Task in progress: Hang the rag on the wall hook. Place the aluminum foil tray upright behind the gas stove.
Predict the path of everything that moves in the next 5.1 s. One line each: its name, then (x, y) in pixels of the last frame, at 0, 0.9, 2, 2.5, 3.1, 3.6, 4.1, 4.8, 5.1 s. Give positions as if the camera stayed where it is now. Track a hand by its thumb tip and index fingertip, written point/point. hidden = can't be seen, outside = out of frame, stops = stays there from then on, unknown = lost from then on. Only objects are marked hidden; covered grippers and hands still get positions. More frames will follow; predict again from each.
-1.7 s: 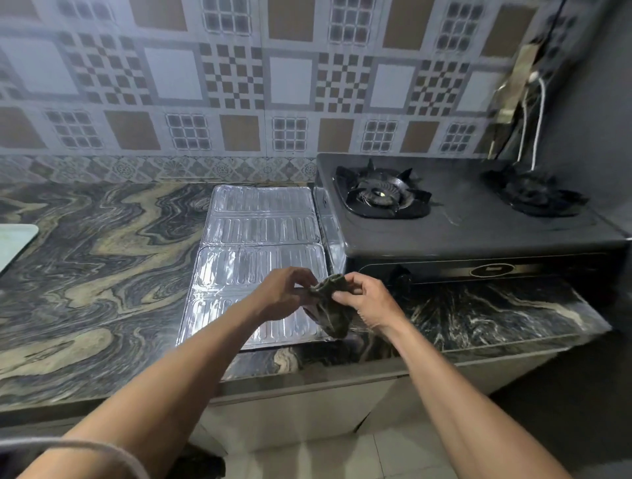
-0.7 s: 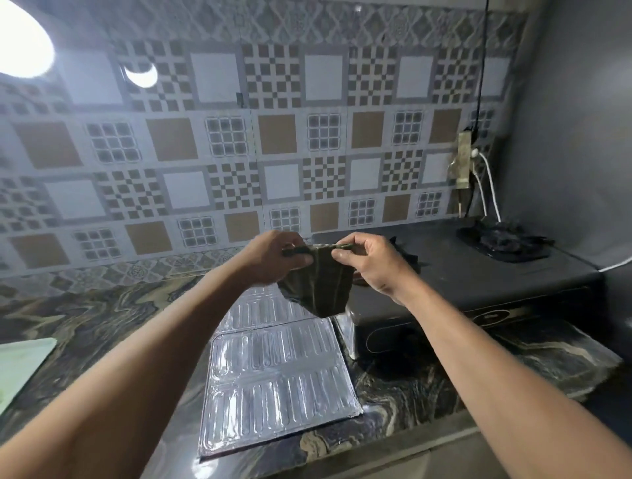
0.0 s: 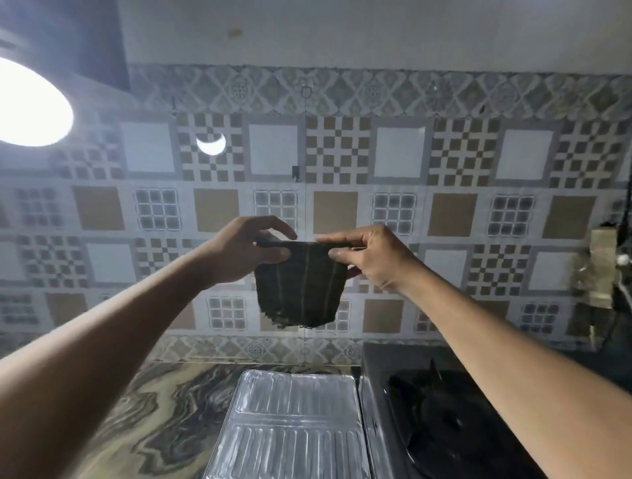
dark green striped rag: (301, 283) (290, 193) (296, 192) stops
folding aluminum foil tray: (294, 439) (294, 439) (294, 439) (294, 439) (294, 439) (294, 439) outside outside (249, 427)
left hand: (285, 253)/(293, 240) (279, 168)/(287, 162) (284, 179)/(281, 167) (269, 252)/(249, 238) (228, 451)/(205, 459) outside outside (210, 423)/(209, 422) (239, 363)/(240, 359)
right hand: (331, 252)/(318, 239) (304, 169)/(296, 173) (318, 178)/(312, 167) (303, 219)/(298, 201) (244, 406)/(247, 381) (234, 463)/(211, 444) outside/(205, 463) (243, 383)/(237, 381) (273, 337)/(264, 337)

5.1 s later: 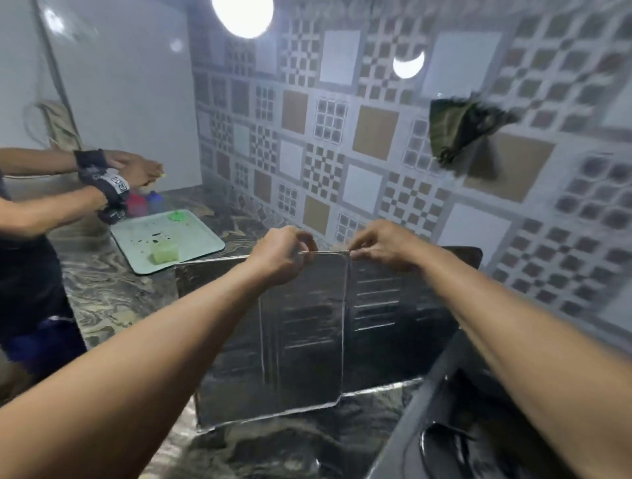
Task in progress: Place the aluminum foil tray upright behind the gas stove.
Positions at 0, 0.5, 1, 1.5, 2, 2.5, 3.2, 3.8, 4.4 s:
folding aluminum foil tray: (331, 331) (366, 289) (369, 285) (368, 285) (381, 274) (433, 285) (488, 302) (560, 331) (566, 329)
left hand: (313, 257)/(316, 255) (346, 233)/(342, 229) (366, 221)/(337, 210) (338, 225)/(288, 201) (304, 206)/(288, 216) (363, 233)/(361, 230) (399, 257)/(409, 245) (442, 275)/(446, 261) (455, 287)/(460, 255)
right hand: (351, 255)/(346, 252) (379, 239)/(376, 241) (380, 231)/(374, 229) (382, 234)/(376, 236) (400, 224)/(384, 219) (449, 246)/(436, 232) (528, 277)/(496, 254) (598, 301)/(552, 262) (531, 273)/(505, 245)

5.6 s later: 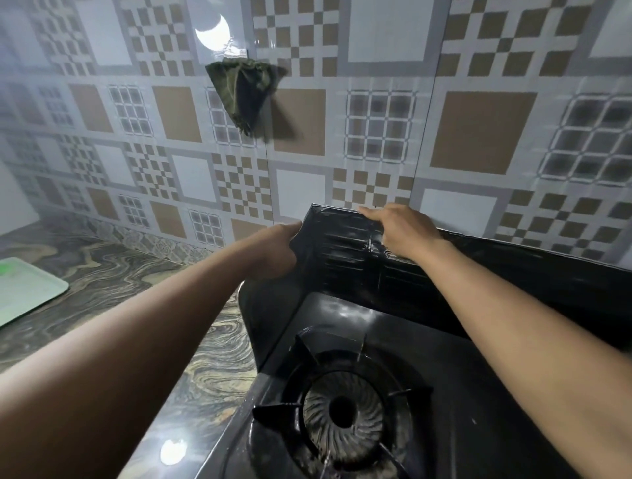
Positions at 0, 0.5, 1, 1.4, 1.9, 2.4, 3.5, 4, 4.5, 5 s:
folding aluminum foil tray: (395, 277) (407, 282) (386, 274) (366, 275) (367, 275) (363, 279) (369, 275) (376, 270) (374, 268) (385, 267)
left hand: (286, 257)/(311, 228) (289, 257)/(309, 225) (287, 267)/(281, 233) (264, 265)/(280, 254) (272, 268)/(279, 258) (262, 280)/(268, 266) (283, 262)/(278, 257) (288, 255)/(280, 250) (284, 246)/(282, 251) (300, 235)/(305, 216)
right hand: (395, 225)/(359, 202) (411, 225)/(367, 203) (327, 229)/(314, 197) (296, 232)/(284, 227) (305, 241)/(292, 222) (303, 249)/(292, 216) (301, 231)/(290, 226) (309, 220)/(301, 209) (306, 216)/(302, 210) (345, 220)/(326, 210)

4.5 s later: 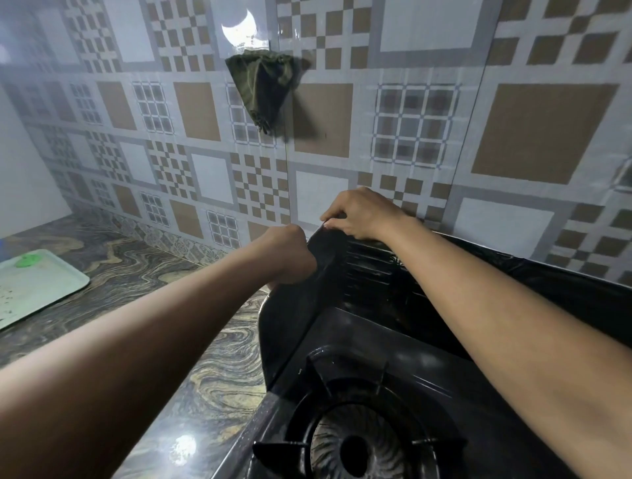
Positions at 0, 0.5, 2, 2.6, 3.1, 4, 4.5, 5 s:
folding aluminum foil tray: (400, 286) (412, 286) (452, 296) (453, 295) (468, 306) (474, 302) (488, 309) (477, 306)
left hand: (299, 256)/(296, 262) (317, 245)/(324, 223) (439, 244)/(448, 224) (434, 227)/(441, 225) (511, 247)/(514, 244) (521, 247)/(518, 236) (524, 253)/(546, 239) (502, 241)/(531, 234)
right hand: (325, 224)/(322, 216) (368, 229)/(348, 218) (512, 260)/(497, 242) (528, 256)/(538, 249) (563, 267)/(561, 255) outside/(623, 258) outside/(628, 259) outside/(617, 268)

